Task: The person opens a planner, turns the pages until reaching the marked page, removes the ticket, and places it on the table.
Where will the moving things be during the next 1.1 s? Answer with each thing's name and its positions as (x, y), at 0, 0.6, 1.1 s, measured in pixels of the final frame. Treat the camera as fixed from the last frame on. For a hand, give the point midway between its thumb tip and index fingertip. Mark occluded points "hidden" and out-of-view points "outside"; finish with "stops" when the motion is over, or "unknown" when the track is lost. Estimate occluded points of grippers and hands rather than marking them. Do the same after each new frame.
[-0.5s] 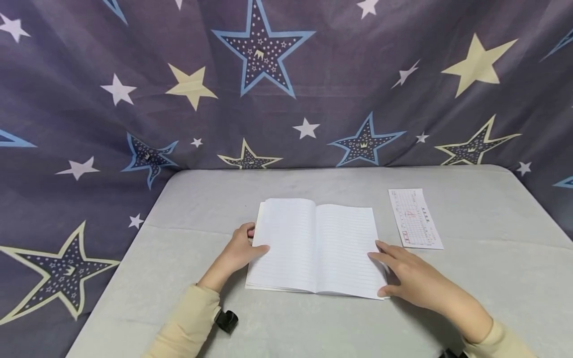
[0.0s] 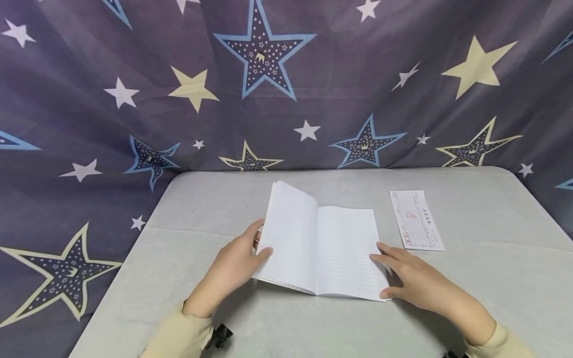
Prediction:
cream Gambit planner notebook: (319, 247) (347, 248) (351, 250)
left hand: (264, 233) (342, 256) (369, 276)

